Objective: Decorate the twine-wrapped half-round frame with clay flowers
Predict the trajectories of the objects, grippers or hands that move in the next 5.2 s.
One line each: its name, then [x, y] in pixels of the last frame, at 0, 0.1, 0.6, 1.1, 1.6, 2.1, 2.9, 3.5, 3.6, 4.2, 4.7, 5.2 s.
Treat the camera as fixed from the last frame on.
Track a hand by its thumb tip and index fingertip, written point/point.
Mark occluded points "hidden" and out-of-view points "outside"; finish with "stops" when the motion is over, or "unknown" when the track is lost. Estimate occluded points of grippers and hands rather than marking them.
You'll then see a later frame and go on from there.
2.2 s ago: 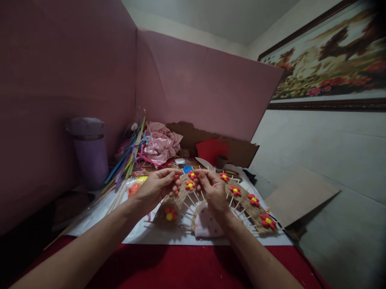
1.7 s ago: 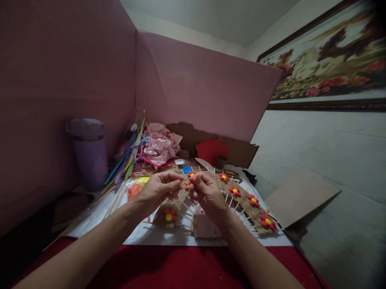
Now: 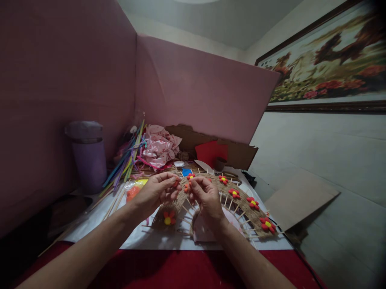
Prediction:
orange clay petal: [176, 185] [177, 184] [175, 190] [168, 174] [172, 181] [175, 183] hidden hidden hidden [173, 181] [177, 184] [176, 187]
left hand: [179, 180]/[180, 180] [178, 181]/[179, 176] [180, 180]/[177, 181] [170, 168]/[170, 176] [177, 175]/[179, 178] [178, 179]/[185, 180] [181, 186]/[184, 185] [186, 191]/[186, 193] [186, 191]/[185, 194] [177, 179]/[175, 181] [179, 183]/[179, 178] [181, 182]/[182, 184]
right hand: [192, 180]/[191, 182] [190, 182]/[190, 182] [190, 184]/[189, 184] [192, 183]/[190, 188] [193, 180]/[187, 181] [192, 181]/[186, 178] [193, 181]/[190, 182] [189, 184]/[190, 191] [188, 184]/[190, 191] [190, 181]/[192, 186] [188, 183]/[187, 185] [189, 182]/[187, 183]

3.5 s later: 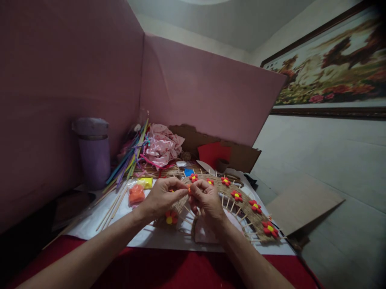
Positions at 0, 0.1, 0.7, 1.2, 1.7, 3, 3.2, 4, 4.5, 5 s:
left hand: [189, 191]/[188, 193] [189, 191]/[188, 194] [180, 178]/[178, 180] [183, 183]/[182, 178] [185, 181]/[185, 184] [182, 182]/[181, 179] [182, 179]/[181, 179] [181, 177]/[185, 181] [183, 180]/[184, 180] [185, 184]/[184, 181]
right hand: [192, 184]/[193, 191] [192, 184]/[193, 191] [194, 181]/[195, 186] [192, 183]/[190, 185] [193, 182]/[190, 183] [193, 184]/[191, 186] [193, 184]/[191, 186] [196, 183]/[193, 181] [195, 183]/[192, 179] [191, 184]/[193, 184]

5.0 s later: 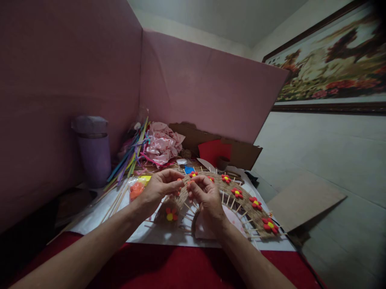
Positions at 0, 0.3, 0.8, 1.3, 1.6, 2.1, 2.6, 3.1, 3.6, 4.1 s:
orange clay petal: [191, 183] [187, 186] [188, 202] [185, 212] [184, 218] [181, 228] stops
orange clay petal: [182, 181] [182, 178] [183, 176] [163, 211] [165, 213] [165, 213] [165, 214] [165, 217] [170, 214] [170, 214]
left hand: [185, 181]/[184, 178] [184, 179]/[186, 174] [188, 178]/[187, 173] [163, 212]/[162, 211] [164, 215]/[166, 213] [165, 215]/[166, 214] [167, 217]/[166, 218] [169, 210]/[169, 198] [174, 211]/[169, 198] [174, 213]/[169, 200]
right hand: [191, 182]/[193, 181] [184, 185]/[187, 182] [187, 204]/[188, 200] [186, 228]/[181, 230] [186, 231]/[183, 233] [183, 231]/[183, 232] stops

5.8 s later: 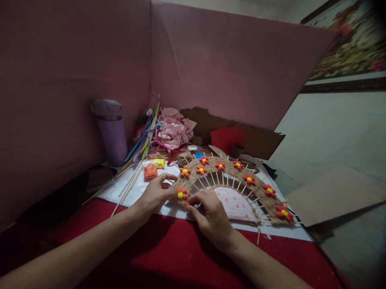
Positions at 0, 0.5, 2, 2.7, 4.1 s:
left hand: [183, 190]/[178, 180] [183, 194]/[178, 179] [181, 197]/[178, 197] [182, 197]/[179, 197] [183, 190]/[176, 186]

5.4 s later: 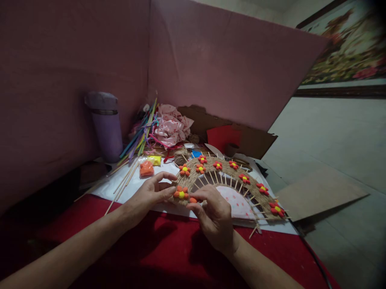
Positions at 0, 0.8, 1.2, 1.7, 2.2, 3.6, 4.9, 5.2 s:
orange clay petal: [193, 200] [196, 201] [190, 199] [191, 197] [192, 197] [193, 196] [183, 206] [183, 204]
left hand: [179, 187]/[178, 180] [179, 191]/[180, 177] [183, 192]/[182, 182] [181, 188]/[181, 181] [180, 188]/[181, 181] [178, 186]/[182, 188] stops
right hand: [191, 203]/[190, 199] [196, 202]/[191, 198] [191, 204]/[188, 201] [192, 202]/[190, 199] [193, 201]/[191, 197] [193, 200]/[195, 196] [184, 209]/[186, 212] [192, 222]/[188, 208]

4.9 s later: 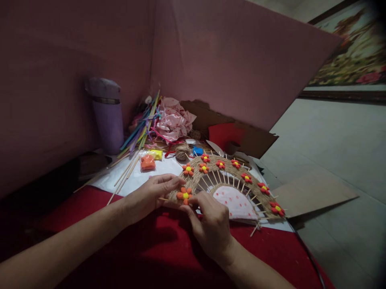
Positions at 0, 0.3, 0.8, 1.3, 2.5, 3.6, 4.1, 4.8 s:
right hand: [186, 204]/[188, 207] [195, 217]/[190, 204] [188, 218]/[185, 200] [189, 222]/[186, 201] [191, 222]/[189, 200] [187, 220]/[185, 197] [177, 218]/[179, 192] [177, 213]/[178, 191]

